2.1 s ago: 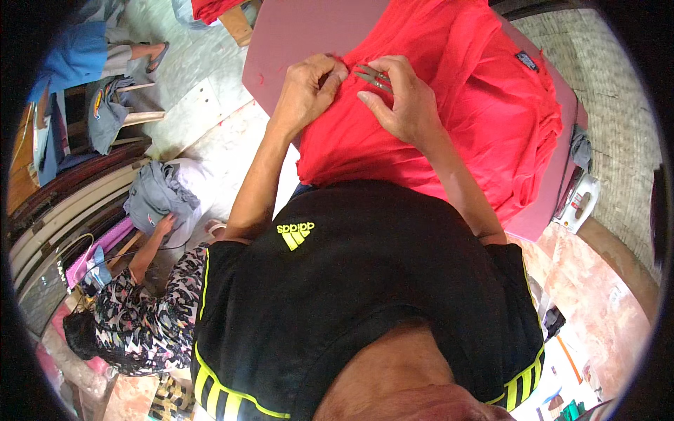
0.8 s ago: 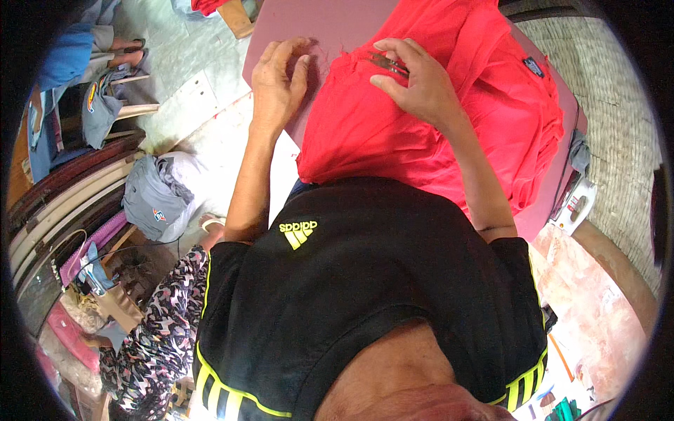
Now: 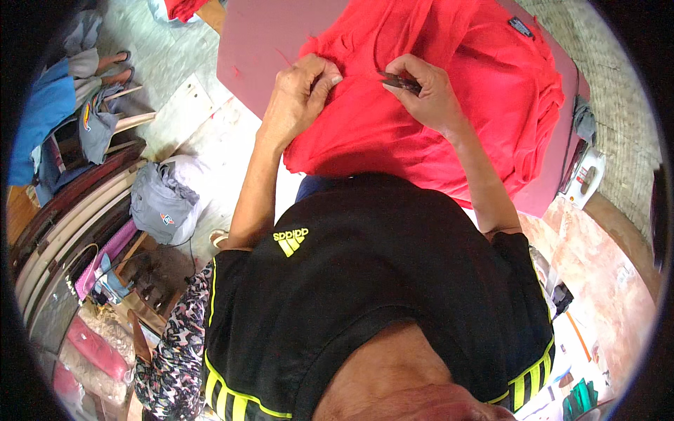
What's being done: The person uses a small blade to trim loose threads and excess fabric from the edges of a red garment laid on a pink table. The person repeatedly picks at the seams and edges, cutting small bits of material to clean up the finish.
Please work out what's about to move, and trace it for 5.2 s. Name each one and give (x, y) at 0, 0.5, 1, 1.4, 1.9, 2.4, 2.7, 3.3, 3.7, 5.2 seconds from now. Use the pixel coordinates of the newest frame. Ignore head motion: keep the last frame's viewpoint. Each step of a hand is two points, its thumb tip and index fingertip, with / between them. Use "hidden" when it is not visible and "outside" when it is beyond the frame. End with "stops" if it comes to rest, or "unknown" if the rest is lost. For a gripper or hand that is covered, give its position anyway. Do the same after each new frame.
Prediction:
small metal thread snips: (400, 82) (409, 98) (411, 100) (399, 100) (398, 98) (409, 99) (404, 98) (396, 99) (397, 90) (402, 85)
red garment: (437, 95) (431, 112) (430, 117) (428, 122) (425, 126) (422, 122) (422, 124) (425, 127) (426, 127) (424, 109)
left hand: (339, 81)/(335, 70) (365, 103)/(369, 83) (374, 91)/(372, 87) (379, 93)/(381, 90) (369, 90)/(371, 89) (367, 122)/(369, 104) (367, 117)/(370, 104) (351, 100)/(350, 96) (366, 114)/(377, 101) (251, 59)/(236, 46)
right hand: (389, 85)/(391, 75) (399, 107)/(403, 78) (407, 106)/(402, 89) (402, 104)/(395, 92) (400, 105)/(395, 91) (394, 101)/(398, 89) (395, 99)/(394, 87) (390, 108)/(387, 86) (394, 95)/(390, 78) (400, 91)/(396, 77)

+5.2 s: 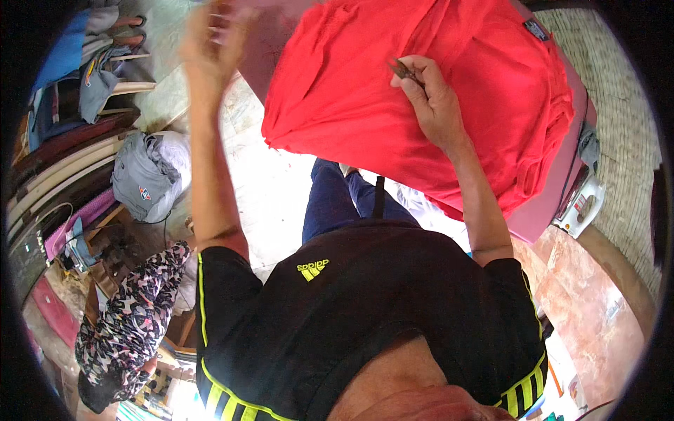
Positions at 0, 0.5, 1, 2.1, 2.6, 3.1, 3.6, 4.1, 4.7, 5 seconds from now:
small metal thread snips: (405, 73) (433, 74) (400, 66) (388, 81) (391, 85) (392, 84) (413, 78) (384, 107) (399, 93) (395, 87)
left hand: (251, 20)/(240, 5) (373, 92)/(367, 77) (364, 73)/(365, 64) (370, 80)/(369, 77) (376, 84)/(375, 79) (376, 83)/(376, 80) (373, 63)/(395, 57) (334, 77)/(349, 71) (358, 80)/(359, 74) (363, 76)/(360, 72)
right hand: (403, 78)/(401, 63) (409, 78)/(416, 54) (385, 80)/(392, 56) (394, 83)/(400, 79) (392, 88)/(397, 83) (391, 89)/(395, 81) (397, 86)/(405, 63) (391, 103)/(386, 91) (382, 97)/(396, 75) (386, 95)/(399, 75)

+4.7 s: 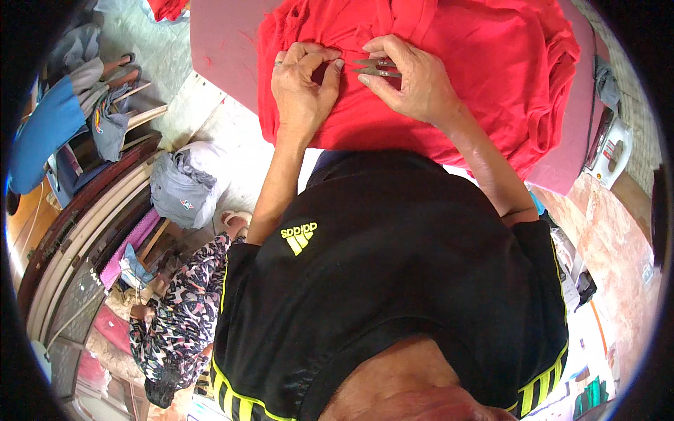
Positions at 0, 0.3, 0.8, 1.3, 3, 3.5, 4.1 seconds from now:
small metal thread snips: (377, 67) (372, 62) (351, 57) (369, 55) (363, 35) (348, 32) (363, 33)
red garment: (419, 74) (418, 76) (417, 80) (414, 78) (423, 63) (410, 62) (426, 53)
left hand: (337, 64)/(336, 58) (341, 59)/(337, 55) (330, 52)/(322, 53) (314, 59)/(314, 50) (336, 44)/(351, 42) (332, 38)/(345, 41) (348, 42)/(352, 32)
right hand: (362, 76)/(369, 50) (365, 73)/(372, 49) (356, 63)/(361, 53) (360, 65)/(361, 47) (371, 37)/(366, 28) (360, 30)/(350, 25) (367, 39)/(362, 27)

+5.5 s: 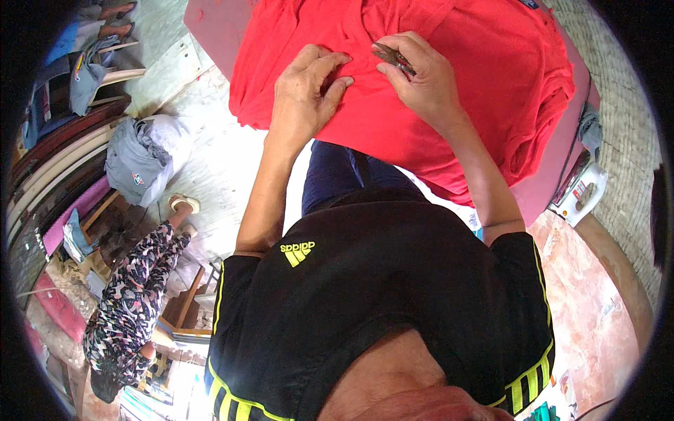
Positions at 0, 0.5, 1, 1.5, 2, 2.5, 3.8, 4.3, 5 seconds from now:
small metal thread snips: (393, 58) (369, 56) (334, 63) (359, 66) (350, 48) (338, 87) (356, 92) (390, 58) (402, 55)
red garment: (411, 84) (394, 79) (380, 81) (381, 69) (395, 68) (402, 76) (424, 91) (426, 69) (432, 79)
left hand: (348, 80)/(346, 62) (325, 59)/(320, 58) (315, 61)/(311, 59) (301, 56)/(298, 51) (293, 34)/(299, 19) (292, 51)/(305, 44) (322, 55)/(323, 48) (343, 48)/(351, 38) (359, 41)/(368, 39)
right hand: (384, 62)/(378, 44) (359, 63)/(357, 44) (341, 71)/(339, 55) (345, 73)/(342, 48) (342, 55)/(336, 38) (350, 83)/(340, 70) (364, 89)/(357, 74) (365, 56)/(368, 40) (373, 56)/(375, 53)

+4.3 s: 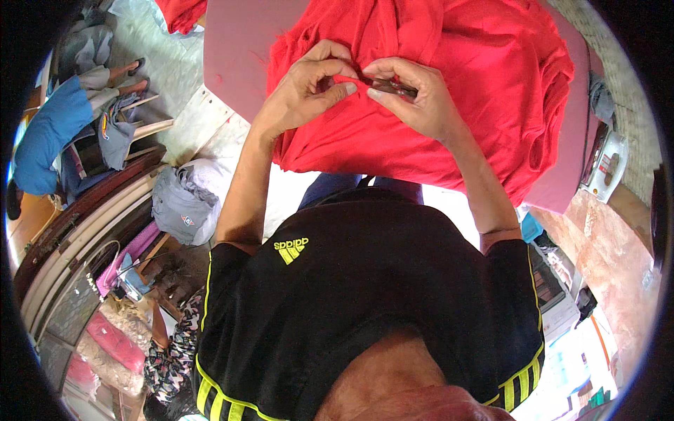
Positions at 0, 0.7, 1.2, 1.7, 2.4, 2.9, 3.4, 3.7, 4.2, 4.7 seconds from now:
small metal thread snips: (392, 88) (401, 82) (405, 82) (438, 67) (366, 32) (316, 39) (307, 43) (315, 40) (326, 36) (311, 55)
red garment: (423, 89) (431, 97) (434, 103) (430, 102) (427, 73) (414, 73) (403, 71) (399, 73) (396, 79) (390, 85)
left hand: (352, 89)/(356, 78) (363, 80)/(369, 75) (376, 92)/(377, 85) (398, 101)/(392, 94) (318, 49)/(305, 42) (288, 47)/(287, 47) (285, 47)/(284, 47) (259, 55)/(257, 53) (273, 77)/(266, 60) (270, 90)/(269, 86)
right hand: (371, 91)/(370, 78) (378, 89)/(379, 85) (395, 89)/(397, 70) (430, 69)/(428, 55) (335, 32)/(338, 33) (319, 48)/(319, 32) (312, 54)/(312, 41) (317, 48)/(320, 36) (325, 37)/(317, 31) (307, 65)/(303, 50)

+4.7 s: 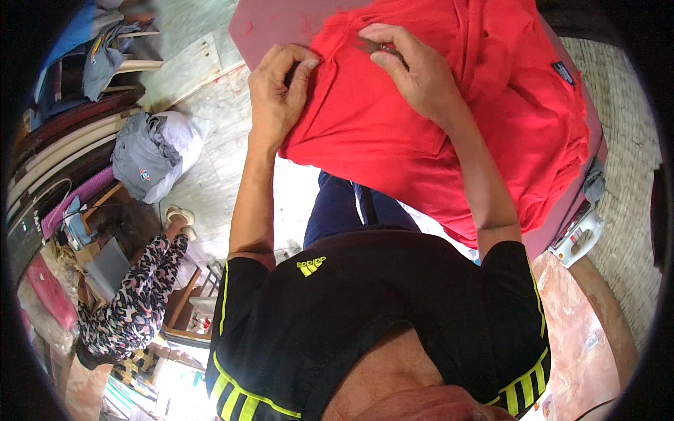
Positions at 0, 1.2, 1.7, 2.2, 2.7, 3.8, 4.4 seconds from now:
small metal thread snips: (379, 47) (370, 72) (391, 41) (379, 27) (347, 22) (338, 25) (308, 26)
red garment: (444, 114) (460, 131) (471, 134) (451, 127) (410, 101) (395, 86) (390, 84)
left hand: (314, 63)/(315, 59) (316, 73)/(316, 73) (359, 86)/(374, 77) (288, 100)/(272, 85) (253, 59)/(249, 52) (308, 28)/(296, 26) (287, 19)/(284, 19)
right hand: (370, 56)/(372, 37) (375, 76)/(374, 62) (401, 48)/(391, 42) (388, 34)/(377, 31) (358, 26)/(346, 23) (321, 26)/(326, 14) (309, 30)/(314, 22)

